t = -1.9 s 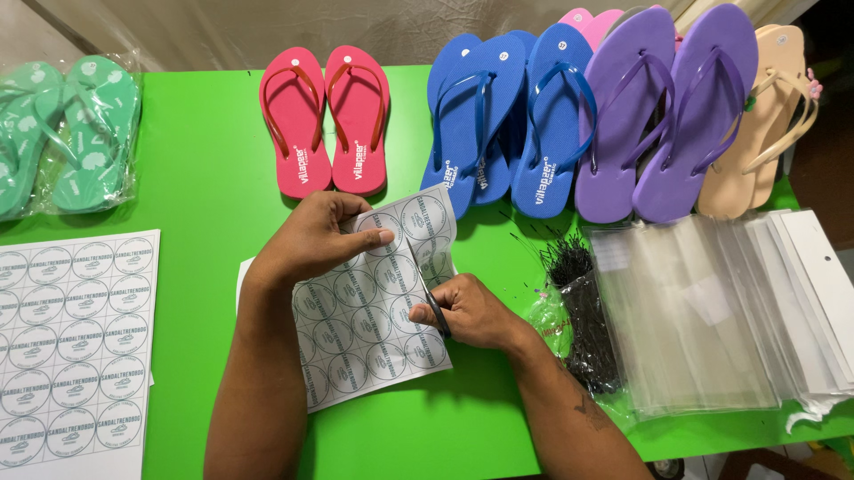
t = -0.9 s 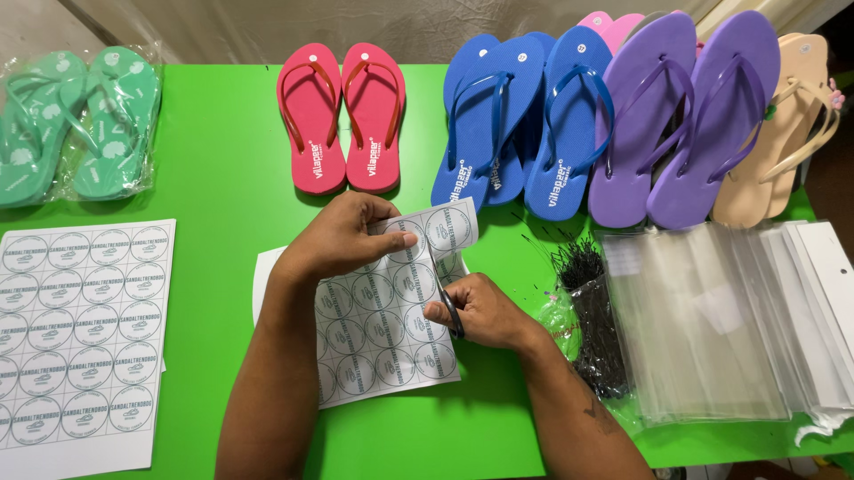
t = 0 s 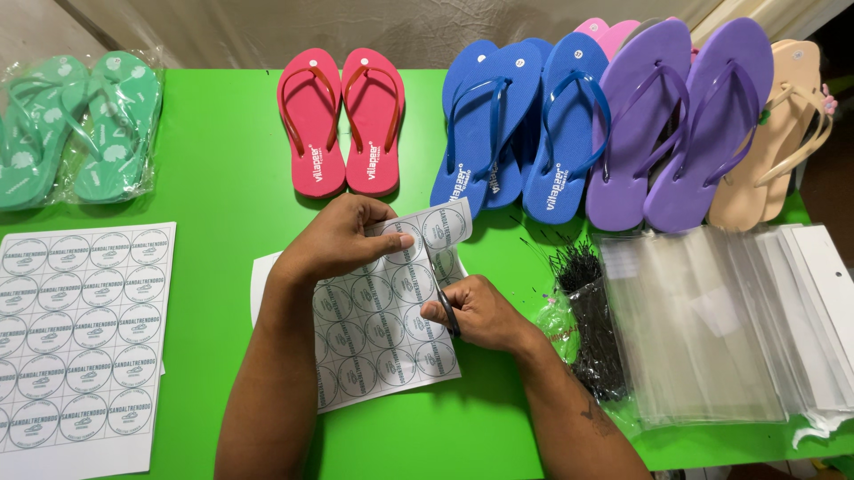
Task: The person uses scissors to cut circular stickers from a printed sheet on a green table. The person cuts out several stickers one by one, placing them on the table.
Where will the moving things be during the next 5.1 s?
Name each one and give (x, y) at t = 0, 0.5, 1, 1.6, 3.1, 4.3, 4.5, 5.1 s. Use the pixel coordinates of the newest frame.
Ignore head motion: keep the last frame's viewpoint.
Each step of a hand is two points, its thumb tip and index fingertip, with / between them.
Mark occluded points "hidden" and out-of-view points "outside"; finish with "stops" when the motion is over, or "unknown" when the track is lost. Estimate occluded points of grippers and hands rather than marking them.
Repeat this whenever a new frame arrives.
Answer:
black-handled scissors: (443, 301) (443, 302) (446, 299) (445, 299) (445, 295) (478, 260) (527, 247) (483, 250)
printed sticker sheet: (370, 315) (370, 315) (373, 320) (372, 320) (370, 327) (320, 334) (318, 334) (306, 345)
left hand: (409, 242)/(397, 248) (408, 243)/(398, 248) (416, 252)/(404, 254) (416, 254)/(404, 255) (422, 263)/(397, 265) (382, 266)/(361, 253) (372, 258)/(358, 232) (392, 235)/(381, 235)
right hand: (421, 311)/(452, 328) (421, 309)/(456, 328) (422, 307)/(451, 325) (422, 307)/(454, 325) (423, 308)/(456, 324) (461, 266)/(449, 290) (508, 239)/(482, 237) (451, 255)/(474, 243)

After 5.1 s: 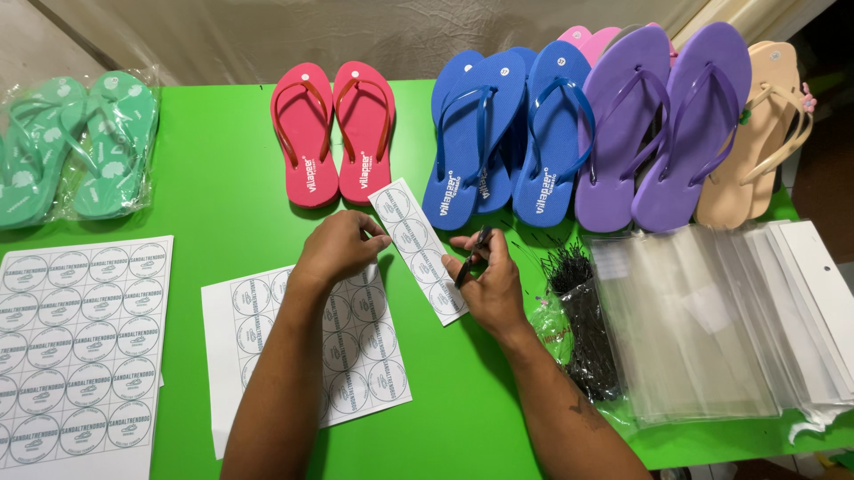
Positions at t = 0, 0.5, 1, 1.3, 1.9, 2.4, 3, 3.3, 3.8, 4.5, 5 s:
black-handled scissors: (476, 253) (479, 254) (508, 243) (510, 243) (503, 243) (515, 253) (509, 261) (502, 267) (523, 276) (530, 264) (531, 272)
strip of stickers: (420, 251) (433, 259) (364, 152) (395, 173) (423, 237) (392, 245) (387, 253) (370, 253) (399, 263) (397, 251) (407, 249)
left hand: (387, 241)/(377, 242) (415, 255)/(398, 244) (374, 172)/(374, 181) (400, 188)/(398, 199) (440, 253)/(437, 256) (432, 249)/(433, 250) (435, 251)/(433, 252) (415, 247)/(413, 247) (442, 264)/(439, 267) (439, 261)/(443, 264) (431, 256)/(441, 274)
right hand: (445, 260)/(468, 247) (441, 263)/(466, 248) (469, 240)/(479, 232) (470, 237)/(486, 227) (465, 239)/(487, 229) (471, 257)/(485, 244) (473, 269)/(471, 250) (462, 278)/(471, 268) (475, 273)/(477, 272) (491, 266)/(485, 262) (486, 261)/(485, 264)

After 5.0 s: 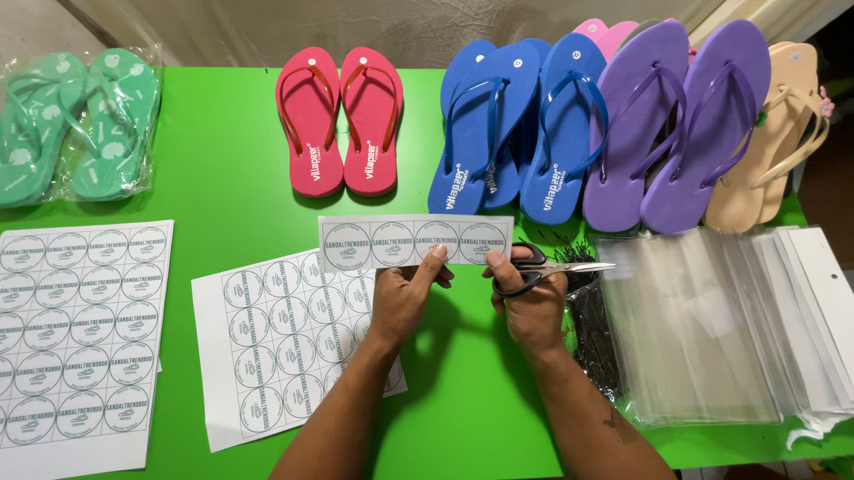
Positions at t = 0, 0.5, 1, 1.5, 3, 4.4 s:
black-handled scissors: (539, 269) (514, 265) (469, 301) (472, 298) stops
strip of stickers: (415, 241) (396, 236) (400, 237) (419, 245) stops
left hand: (437, 249)/(447, 267) (419, 238)/(425, 242) (421, 240)/(429, 235) (441, 249)/(452, 250) (440, 249)/(450, 249) (437, 249)/(448, 244)
right hand: (494, 256)/(492, 260) (515, 262)/(473, 293) (461, 324)/(458, 340) (462, 314)/(462, 337) (456, 310)/(472, 340) (453, 305)/(475, 337)

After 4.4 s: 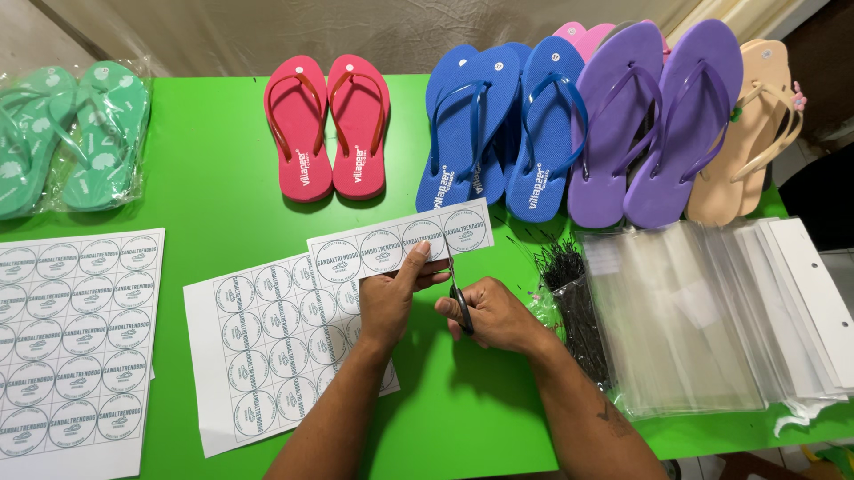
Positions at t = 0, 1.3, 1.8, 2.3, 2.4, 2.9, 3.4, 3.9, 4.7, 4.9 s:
strip of stickers: (400, 243) (402, 251) (401, 250) (404, 251) (406, 255) (410, 256) (409, 256) (413, 260) (407, 260) (366, 263)
left hand: (421, 247)/(432, 242) (429, 252)/(434, 250) (429, 252)/(432, 251) (432, 254)/(435, 254) (436, 259)/(439, 261) (438, 261)/(440, 261) (438, 261)/(439, 262) (443, 265)/(443, 267) (433, 261)/(433, 261) (414, 252)/(418, 250)
right hand: (438, 303)/(462, 334) (439, 304)/(461, 335) (439, 304)/(461, 335) (440, 303)/(461, 334) (444, 303)/(463, 332) (446, 302)/(465, 331) (445, 300)/(464, 331) (448, 298)/(464, 329) (443, 292)/(460, 332) (435, 312)/(453, 351)

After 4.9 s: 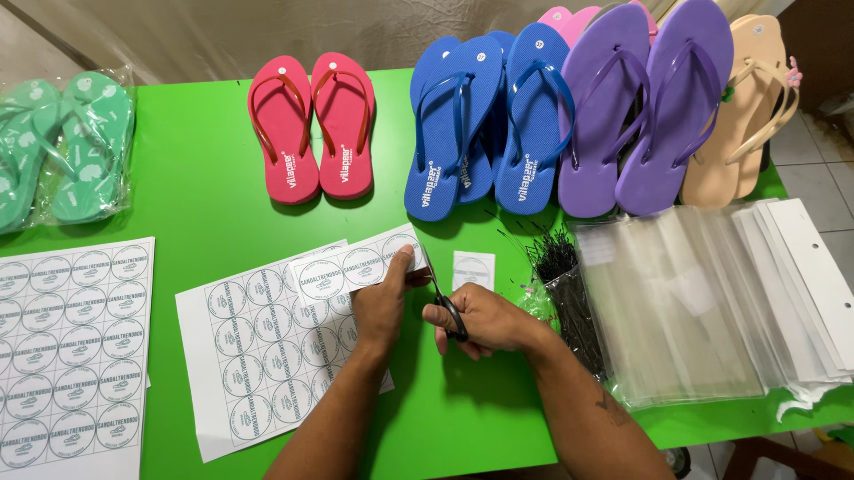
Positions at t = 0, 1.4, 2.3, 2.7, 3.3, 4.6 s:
black-handled scissors: (442, 299) (502, 242) (479, 263) (510, 244) (477, 255) (495, 249)
strip of stickers: (358, 265) (367, 247) stops
single square-cut sticker: (474, 271) (467, 295) (461, 291) (465, 292) (454, 303) (435, 248)
left hand: (406, 252)/(410, 250) (471, 298)/(441, 274) (465, 295)/(439, 267) (470, 303)/(438, 274) (463, 298)/(441, 277) (438, 262)/(433, 274)
right hand: (428, 311)/(449, 349) (478, 254)/(499, 249) (468, 282)/(479, 266) (487, 257)/(503, 246) (469, 282)/(479, 251) (460, 253)/(484, 242)

